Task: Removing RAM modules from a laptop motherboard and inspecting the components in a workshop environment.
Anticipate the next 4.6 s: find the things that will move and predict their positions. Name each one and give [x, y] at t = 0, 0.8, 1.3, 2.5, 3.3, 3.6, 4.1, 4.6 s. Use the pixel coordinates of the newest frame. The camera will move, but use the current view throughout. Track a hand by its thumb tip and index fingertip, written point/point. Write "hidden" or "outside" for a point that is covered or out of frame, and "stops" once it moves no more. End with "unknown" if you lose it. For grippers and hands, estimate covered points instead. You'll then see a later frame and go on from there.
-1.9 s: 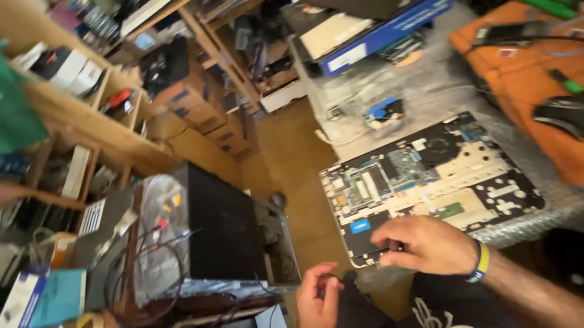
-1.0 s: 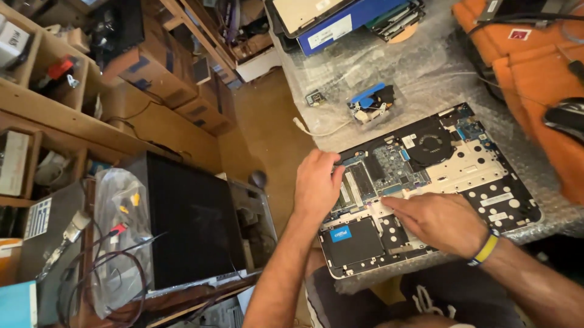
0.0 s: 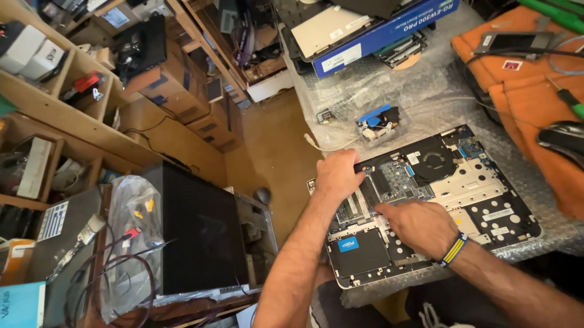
black RAM module: [370, 191] [370, 191] [370, 191] [375, 193] [377, 191] [385, 191] [417, 165] [453, 134]
left hand: [363, 175]/[356, 164] [365, 174]/[360, 160] [365, 167]/[364, 164] [380, 208]/[377, 172] [381, 207]/[376, 175] [392, 207]/[386, 173] [422, 232]/[422, 203] [378, 258]/[363, 232]
right hand: [392, 218]/[379, 211] [392, 214]/[379, 208] [388, 213]/[380, 211] [392, 198]/[389, 194] [403, 200]/[399, 194] [405, 200]/[400, 195] [415, 218]/[414, 221] [461, 139]/[463, 135]

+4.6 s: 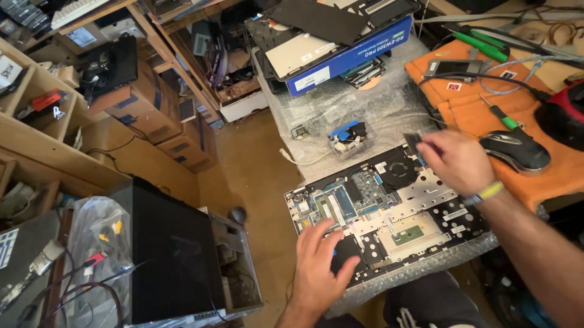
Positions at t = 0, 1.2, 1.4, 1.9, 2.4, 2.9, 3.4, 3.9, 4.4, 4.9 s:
black RAM module: [413, 143] [395, 134] stops
green RAM module: [326, 210] [326, 210] [326, 210] [326, 210] [326, 210] [326, 210] [326, 210] [324, 211] [315, 214] [333, 236]
left hand: [356, 257]/[341, 234] [320, 232]/[316, 228] [320, 237]/[317, 234] [327, 243]/[328, 230] [327, 242]/[329, 229] [334, 245]/[333, 240] [322, 230]/[311, 203] [327, 229]/[318, 197] [318, 230]/[306, 199] [348, 257]/[311, 236]
right hand: [420, 146]/[421, 143] [342, 194]/[345, 190] [324, 198]/[328, 193] [319, 195]/[323, 190] [318, 196]/[323, 191] [319, 189]/[321, 187] [334, 201]/[336, 194] [381, 218]/[378, 208] [389, 225]/[387, 216] [357, 257]/[344, 241]

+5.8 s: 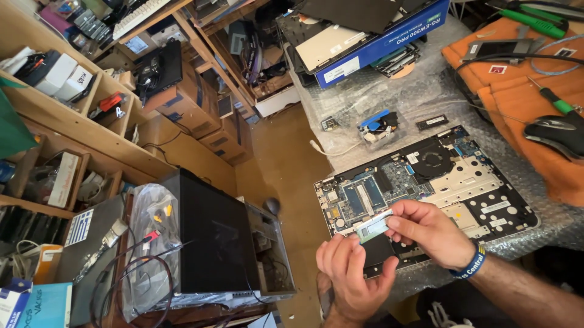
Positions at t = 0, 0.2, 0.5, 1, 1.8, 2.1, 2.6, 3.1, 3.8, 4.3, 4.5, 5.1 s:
green RAM module: [374, 226] [374, 227] [376, 229] [404, 256] [409, 258] [404, 256] [398, 240] [386, 245] [361, 251] [355, 251] [354, 249] [356, 243]
left hand: [394, 262]/[359, 249] [394, 264]/[361, 249] [367, 246]/[359, 239] [377, 260]/[379, 259] [385, 259]/[385, 264] [382, 261]/[388, 258] [386, 242]/[385, 239] [381, 244]/[381, 243] [351, 251]/[347, 249] [342, 251]/[337, 251] [340, 250]/[336, 251] [341, 243]/[337, 251]
right hand: [390, 223]/[388, 224] [390, 223]/[391, 226] [392, 229]/[389, 227] [410, 237]/[402, 235] [414, 235]/[407, 235] [412, 247]/[405, 241] [413, 254]/[412, 253] [416, 260]/[412, 255] [364, 132]/[374, 137] [364, 137]/[376, 135] [363, 136]/[377, 136] [402, 141]/[392, 153]

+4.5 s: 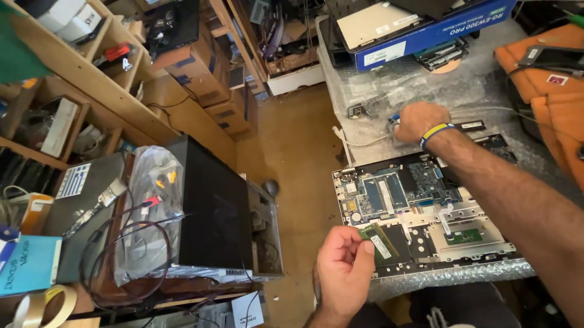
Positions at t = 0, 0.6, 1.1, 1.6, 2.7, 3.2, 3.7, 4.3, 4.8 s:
green RAM module: [378, 244] [385, 240] [384, 250] [379, 250] [375, 263] [367, 266] [390, 278] [382, 283] [384, 282]
small white eraser: hidden [451, 143] [429, 226] [423, 244] [420, 262] [420, 257] [427, 262] [427, 267] [416, 277]
left hand: [369, 243]/[364, 244] [373, 236]/[368, 245] [374, 246]/[369, 252] [374, 255]/[364, 222] [379, 265]/[365, 251] [376, 266]/[367, 262] [382, 283]/[387, 271] [380, 290]/[383, 288] [384, 289]/[381, 281]
right hand: [398, 127]/[411, 129] [453, 138]/[440, 149] [437, 232]/[400, 211] [428, 252]/[412, 233] [426, 271]/[420, 258] [432, 267]/[419, 258] [431, 277]/[425, 256] [429, 285]/[423, 257] [408, 287]/[416, 266]

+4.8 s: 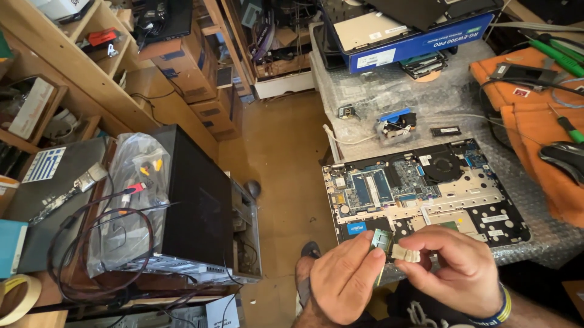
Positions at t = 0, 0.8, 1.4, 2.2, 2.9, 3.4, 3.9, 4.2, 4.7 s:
green RAM module: [381, 252] [378, 253] [375, 252] [374, 253] [369, 252] [370, 251] [369, 250] [368, 248] [368, 242]
small white eraser: [406, 253] [401, 247] [399, 244] [396, 251] [389, 253] [391, 254] [393, 239] [392, 240] [382, 263]
left hand: [380, 260]/[379, 251] [378, 257]/[379, 249] [375, 256]/[376, 246] [375, 258]/[375, 249] [373, 258]/[371, 248] [370, 254]/[371, 245] [368, 250]/[371, 244] [365, 249]/[369, 243] [348, 249]/[365, 238]
right hand: [399, 264]/[406, 244] [391, 258]/[398, 243] [390, 252]/[396, 242] [389, 257]/[393, 249] [380, 262]/[386, 247] [381, 264]/[386, 249] [384, 247]/[387, 236] [383, 249]/[388, 240] [375, 267]/[378, 261]

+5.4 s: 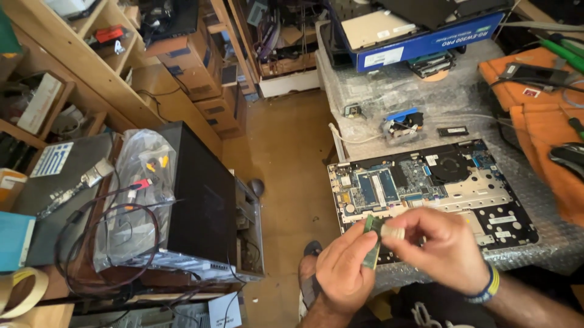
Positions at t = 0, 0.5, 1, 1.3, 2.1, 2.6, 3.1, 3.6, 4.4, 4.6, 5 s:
green RAM module: [372, 241] [377, 244] [376, 242] [377, 241] [375, 240] [374, 238] [376, 241] [364, 237] [377, 243] [351, 222] [353, 219]
small white eraser: [393, 232] [394, 259] [395, 244] [397, 235] [388, 263] [392, 244] [396, 239] [423, 194] [437, 219] [429, 222] [404, 229]
left hand: [359, 239]/[373, 233] [362, 247]/[378, 239] [353, 252]/[377, 236] [353, 246]/[378, 236] [366, 244]/[374, 235] [351, 251]/[376, 233] [354, 250]/[376, 236] [344, 243]/[364, 232] [379, 245]/[371, 235] [350, 226]/[362, 237] [355, 227]/[357, 224]
right hand: [385, 241]/[389, 230] [386, 263]/[391, 257] [388, 251]/[392, 245] [390, 244]/[393, 237] [382, 265]/[387, 260] [388, 247]/[391, 246] [390, 242]/[394, 238] [417, 202]/[420, 189] [434, 232]/[435, 213] [426, 239]/[429, 215] [405, 249]/[395, 224]

